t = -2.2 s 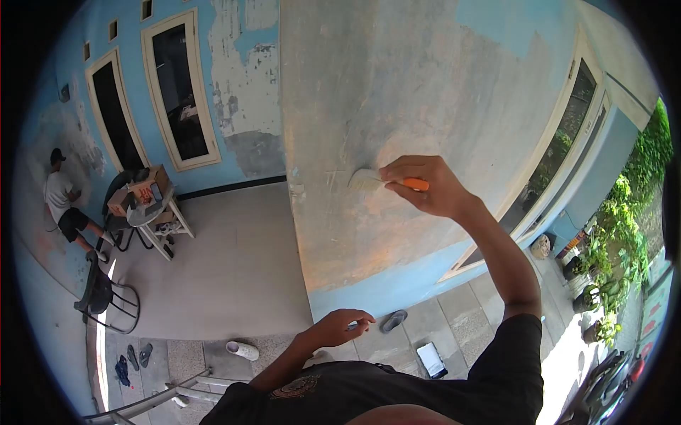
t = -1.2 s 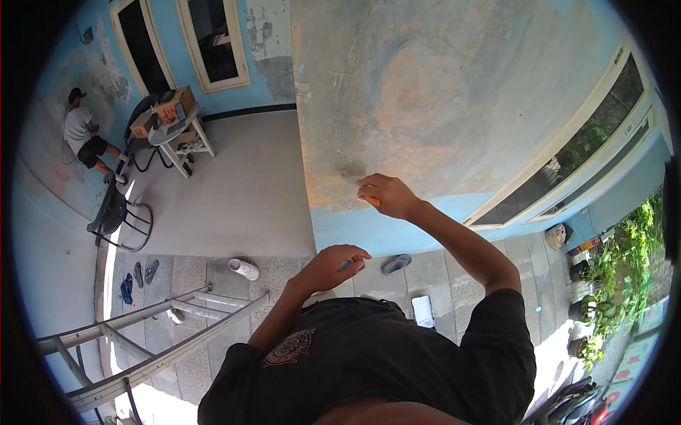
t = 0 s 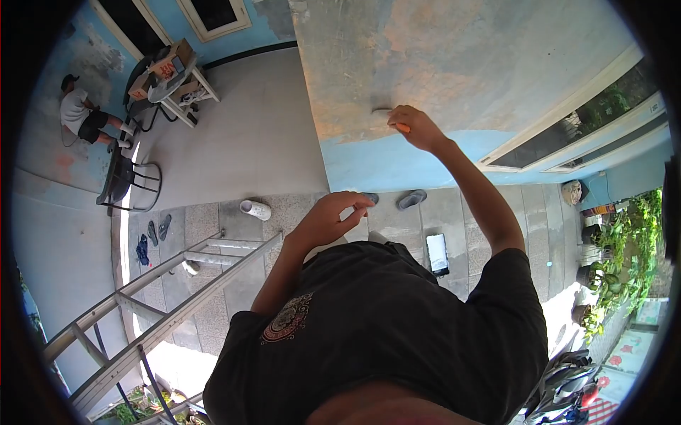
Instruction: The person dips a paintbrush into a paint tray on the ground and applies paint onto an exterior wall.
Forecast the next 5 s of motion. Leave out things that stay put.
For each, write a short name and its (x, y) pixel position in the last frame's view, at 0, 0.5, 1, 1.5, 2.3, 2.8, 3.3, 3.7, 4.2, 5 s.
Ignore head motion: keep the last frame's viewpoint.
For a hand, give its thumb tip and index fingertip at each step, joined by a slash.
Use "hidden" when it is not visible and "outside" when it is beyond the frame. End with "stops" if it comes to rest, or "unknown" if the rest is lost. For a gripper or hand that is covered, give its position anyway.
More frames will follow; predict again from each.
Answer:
paintbrush with orange-tipped handle: (390, 118) (416, 98) (420, 102) (400, 135) (409, 134) (453, 82) (419, 138) (442, 108) (449, 256) (467, 356)
left hand: (363, 212)/(370, 206) (376, 216)/(382, 210) (380, 215)/(388, 210) (372, 203)/(384, 199) (354, 182)/(366, 181) (349, 182)/(358, 184) (352, 188)/(363, 189) (360, 197)/(370, 199) (396, 237)/(403, 239) (453, 330)/(458, 332)
right hand: (395, 127)/(392, 124) (414, 116)/(409, 109) (424, 115)/(419, 109) (400, 150)/(395, 143) (402, 145)/(402, 139) (460, 97)/(458, 91) (430, 140)/(428, 139) (452, 119)/(451, 117) (455, 266)/(453, 262) (468, 368)/(468, 362)

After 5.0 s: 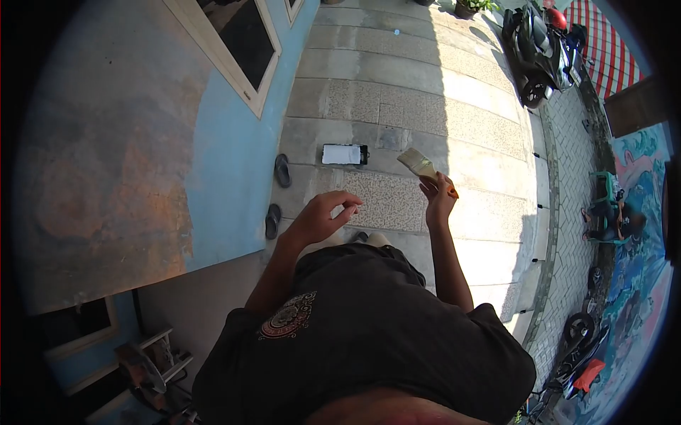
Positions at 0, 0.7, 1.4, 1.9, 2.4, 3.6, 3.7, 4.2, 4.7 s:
paintbrush with orange-tipped handle: (427, 172) (421, 118) (407, 75) (392, 96) (366, 146) (359, 154) stops
left hand: (351, 210)/(359, 202) (358, 132)/(366, 128) (374, 98)/(378, 93) (359, 128)/(360, 122) (357, 163)/(357, 159) (363, 175)/(362, 172) (364, 175)/(363, 172) (367, 173)/(366, 169) (369, 171)/(368, 169)
right hand: (441, 175)/(436, 171) (439, 122)/(430, 121) (422, 70)/(415, 74) (399, 92)/(397, 95) (367, 144)/(368, 143) (360, 152)/(362, 152) stops

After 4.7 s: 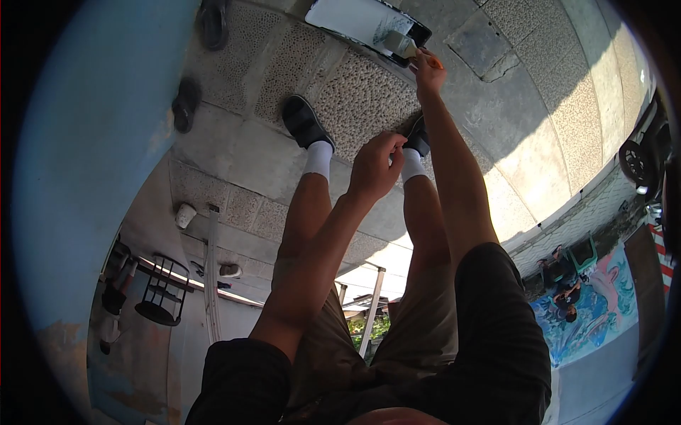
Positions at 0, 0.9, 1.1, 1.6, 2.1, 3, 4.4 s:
paintbrush with orange-tipped handle: (412, 50) (406, 36) (409, 38) (414, 44) (420, 45) (426, 48) (416, 50)
right hand: (419, 49)/(418, 48) (412, 33)/(410, 32) (420, 37)/(418, 37) (432, 46)/(427, 48) stops

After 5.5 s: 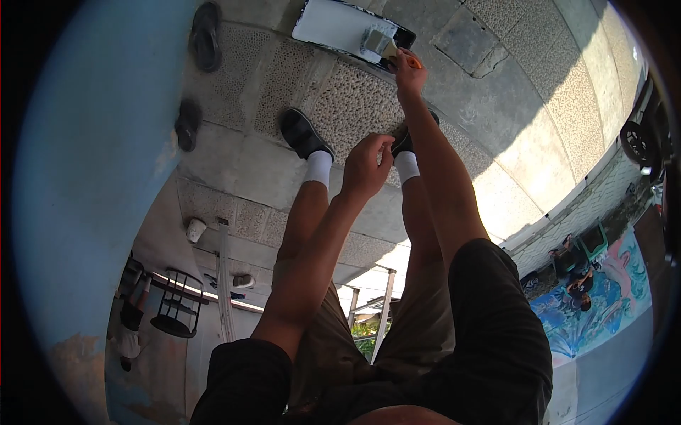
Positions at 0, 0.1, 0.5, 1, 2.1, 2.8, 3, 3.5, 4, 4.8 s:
paintbrush with orange-tipped handle: (392, 51) (390, 49) (420, 65) (563, 147) hidden outside hidden hidden hidden hidden
left hand: (388, 147)/(391, 139) (388, 148)/(390, 140) (379, 159)/(381, 150) (365, 293)/(372, 284) outside outside outside outside outside (135, 424)/(131, 423)
right hand: (398, 49)/(396, 48) (394, 48)/(394, 46) (433, 67)/(430, 65) (580, 182)/(571, 150) unknown

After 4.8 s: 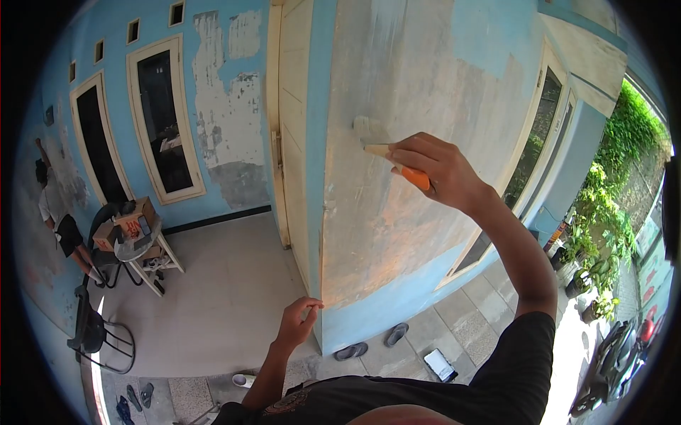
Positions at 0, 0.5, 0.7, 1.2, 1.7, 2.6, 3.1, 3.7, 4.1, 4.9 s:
paintbrush with orange-tipped handle: (386, 153) (401, 69) (406, 37) (413, 51) (381, 156) (408, 162) (424, 105) (439, 44) (420, 136) (429, 92)
left hand: (317, 308)/(321, 304) (330, 308)/(333, 304) (337, 310)/(340, 306) (345, 317)/(349, 314) (346, 322)/(348, 318) (351, 320)/(353, 316) (356, 318)/(358, 314) (359, 317)/(360, 314) unknown
right hand: (399, 163)/(393, 149) outside (413, 54)/(413, 44) (418, 56)/(415, 45) (396, 169)/(389, 173) (417, 159)/(417, 158) outside (446, 47)/(443, 43) (429, 139)/(426, 134) (438, 87)/(433, 82)

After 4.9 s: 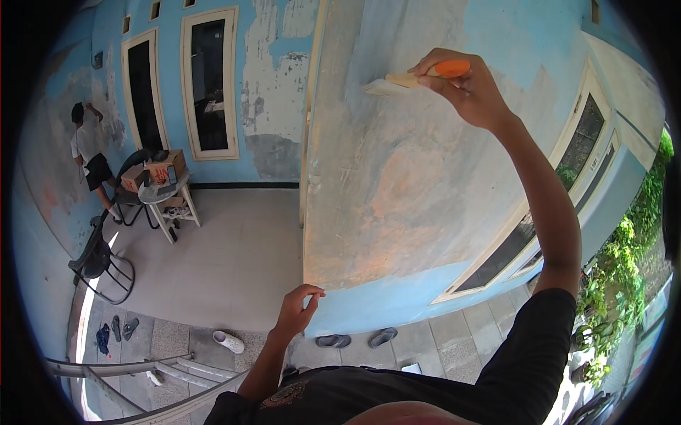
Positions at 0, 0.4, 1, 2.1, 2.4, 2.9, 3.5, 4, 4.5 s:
paintbrush with orange-tipped handle: (411, 79) (482, 16) (396, 103) (382, 77) (366, 125) (359, 144) (403, 9) (375, 140) (447, 7)
right hand: (421, 74)/(417, 70) outside (402, 113)/(399, 107) (387, 71)/(384, 64) (370, 143)/(360, 139) (371, 148)/(366, 146) (403, 6)/outside (387, 142)/(384, 139) (437, 1)/(440, 1)

